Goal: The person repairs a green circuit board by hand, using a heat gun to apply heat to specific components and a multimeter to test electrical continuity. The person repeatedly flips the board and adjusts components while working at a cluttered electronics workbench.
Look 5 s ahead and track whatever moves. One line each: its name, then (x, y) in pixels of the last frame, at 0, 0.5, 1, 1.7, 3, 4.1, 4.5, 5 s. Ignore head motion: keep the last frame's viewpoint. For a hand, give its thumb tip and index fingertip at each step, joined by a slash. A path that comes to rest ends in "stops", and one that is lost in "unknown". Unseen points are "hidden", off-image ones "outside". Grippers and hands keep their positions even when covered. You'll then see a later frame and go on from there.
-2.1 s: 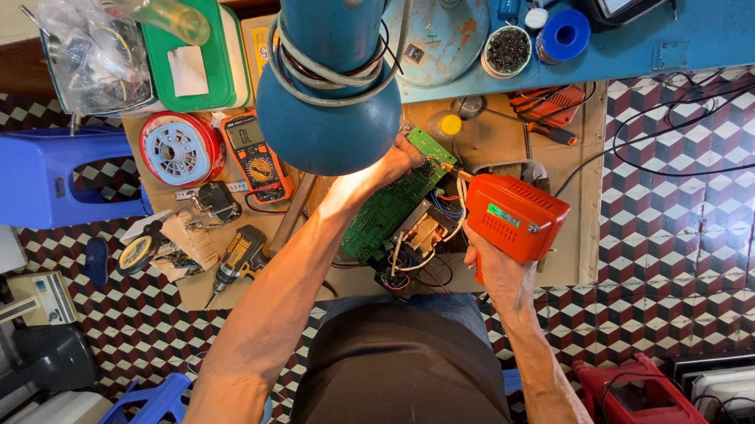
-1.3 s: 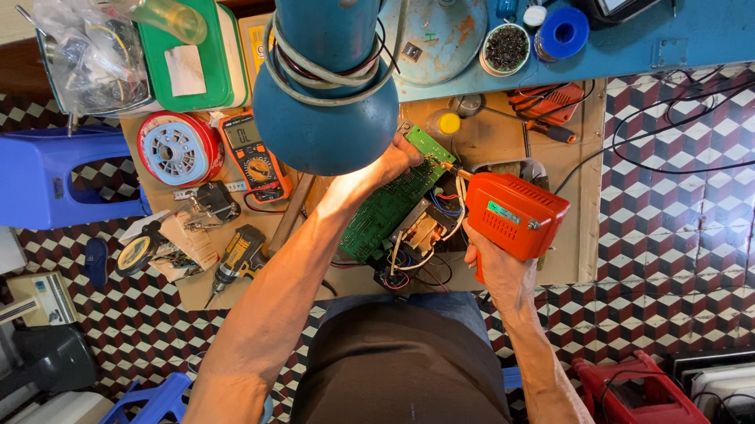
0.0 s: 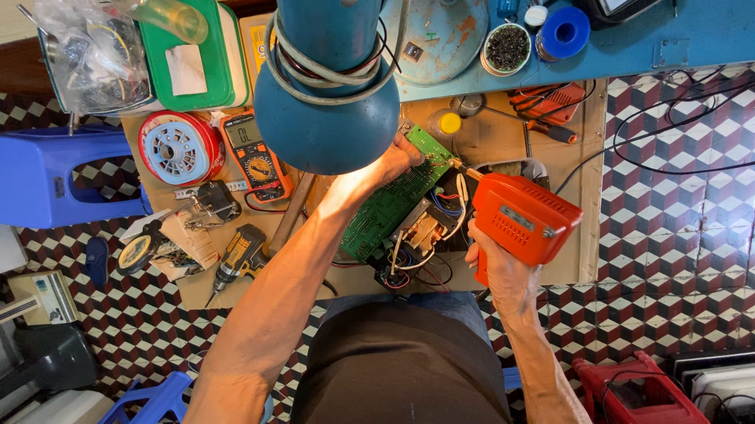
orange-red soldering gun: (525, 218) (560, 230) (565, 238) (579, 249) (520, 233) (546, 221) stops
green circuit board: (394, 199) (394, 199) (395, 199) (395, 198) (410, 195) (406, 186) stops
left hand: (416, 157)/(413, 160) (419, 156)/(413, 158) (418, 156)/(412, 161) (418, 155)/(411, 161) (416, 165)/(412, 157) (386, 160)/(379, 123) (335, 184)/(335, 171) (249, 213)/(280, 214)
right hand: (474, 226)/(475, 222) (503, 229)/(503, 218) (510, 238)/(511, 227) (527, 245)/(547, 236) (520, 262)/(551, 243) (551, 287)/(599, 270) (504, 272)/(518, 248) (462, 260)/(458, 247)

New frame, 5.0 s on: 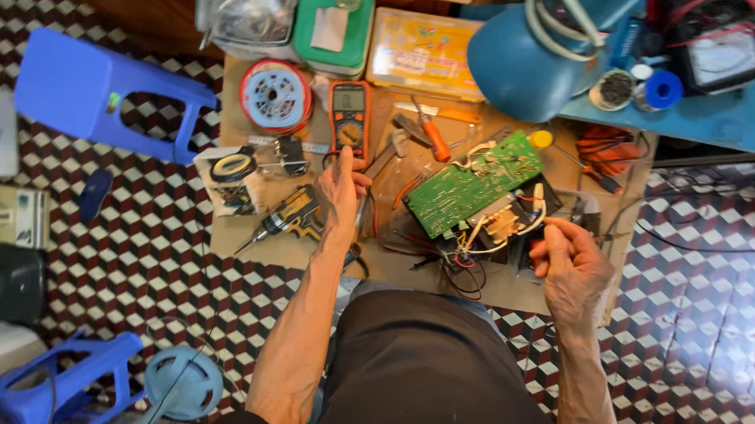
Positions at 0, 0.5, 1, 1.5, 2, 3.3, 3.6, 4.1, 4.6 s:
red multimeter probe: hidden (410, 234) (410, 234) (410, 234) (511, 328) (484, 296) (487, 296) (461, 243) (588, 210)
black multimeter probe: (425, 263) (425, 263) (425, 263) hidden hidden (490, 297) (492, 293) (451, 234) (416, 166)
left hand: (343, 155)/(359, 170) (375, 225)/(367, 220) (386, 219)/(385, 225) (371, 224)/(373, 231) (364, 207)/(362, 215) (361, 141)/(352, 144) (357, 143)/(348, 144) (435, 207)/(445, 206) (431, 152)/(435, 150)
right hand: (551, 229)/(543, 222) (528, 218)/(519, 221) (462, 278)/(463, 295) (415, 278)/(411, 277) (522, 350)/(513, 347) (480, 297)/(472, 280) (482, 293)/(474, 278) (457, 234)/(442, 227) (584, 208)/(565, 204)

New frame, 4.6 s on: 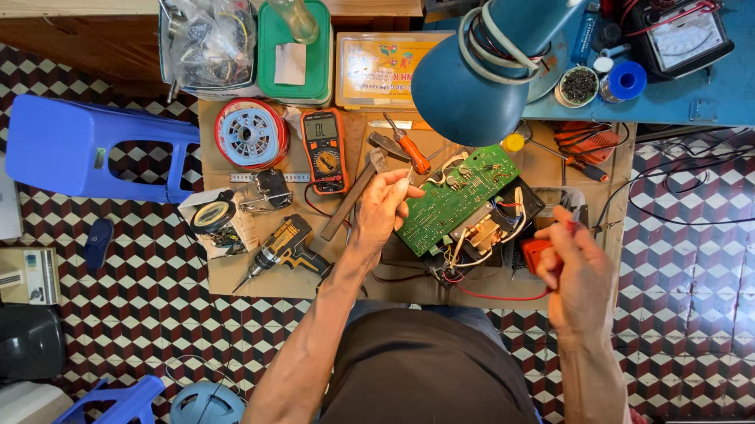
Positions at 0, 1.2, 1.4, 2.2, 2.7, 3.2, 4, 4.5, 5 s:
red multimeter probe: (566, 230) (536, 187) (527, 178) (521, 177) stops
right hand: (566, 222)/(548, 216) (526, 181)/(520, 170) (515, 178)/(514, 165) (509, 174)/(509, 165) (508, 176)/(509, 164) (507, 177)/(508, 166) (507, 173)/(503, 161) (511, 175)/(508, 163) (513, 177)/(509, 163)

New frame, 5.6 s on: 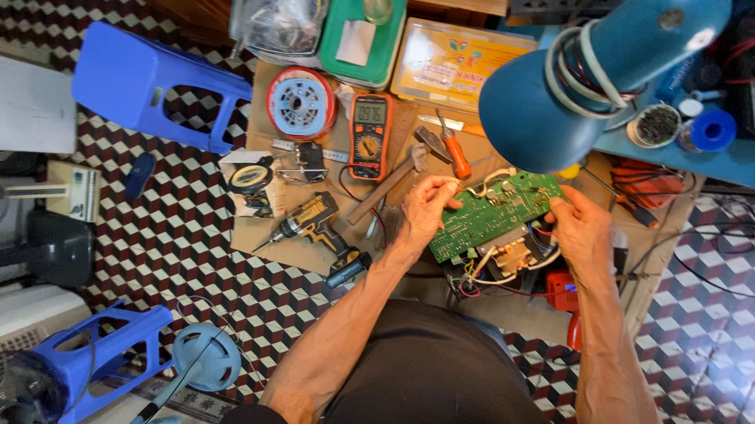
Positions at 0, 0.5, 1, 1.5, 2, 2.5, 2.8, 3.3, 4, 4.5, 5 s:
orange-red soldering gun: (565, 291) (565, 291) (565, 291) (565, 291) (565, 291) (565, 291) (565, 291) (565, 291) (565, 291) (565, 291) (601, 295)
red multimeter probe: (563, 199) (563, 202) (596, 222) (563, 289) (510, 256) hidden hidden hidden hidden hidden hidden
black multimeter probe: (438, 190) (438, 191) (438, 188) (445, 192) (430, 194) (434, 192) (441, 195) (386, 210) (369, 241) stops
left hand: (453, 187)/(456, 185) (453, 187)/(456, 185) (454, 183)/(458, 182) (462, 188)/(465, 187) (450, 189)/(446, 188) (470, 183)/(469, 185) (470, 189)/(469, 197) (397, 197)/(380, 182) (473, 210)/(476, 204) (472, 202)/(474, 198) (485, 205)/(483, 201)
right hand: (556, 200)/(555, 186) (554, 201)/(550, 187) (592, 224)/(597, 208) (546, 271)/(553, 258) (492, 232)/(490, 221) (482, 210)/(489, 187) (477, 197)/(487, 179) (479, 212)/(483, 210) (480, 219)/(483, 213) (480, 213)/(483, 205) (594, 332)/(643, 327)

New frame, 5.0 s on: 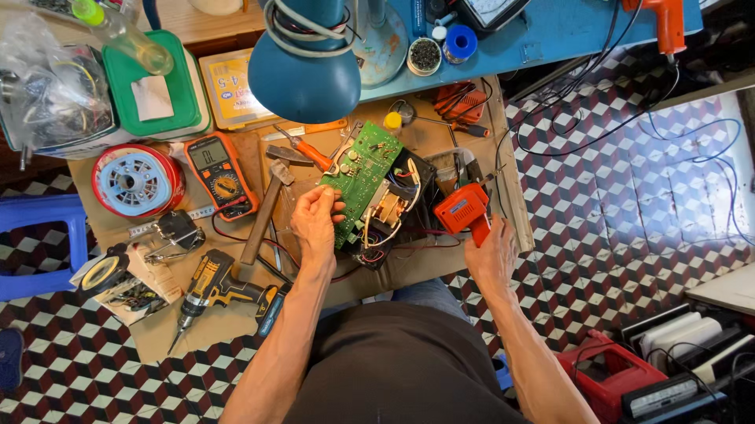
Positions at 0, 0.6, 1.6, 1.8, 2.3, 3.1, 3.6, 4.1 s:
orange-red soldering gun: (461, 208) (510, 206) (490, 75) (495, 72) (495, 77) (492, 77) (496, 76) (489, 75)
left hand: (328, 191)/(329, 189) (332, 206)/(328, 203) (334, 208)/(332, 206) (335, 208)/(333, 206) stops
right hand: (471, 238)/(496, 213) (517, 233)/(529, 206) (460, 111)/(465, 111) (461, 108)/(466, 107) (461, 109)/(466, 107) (457, 110)/(462, 106) (458, 108)/(466, 101) (454, 108)/(459, 105)

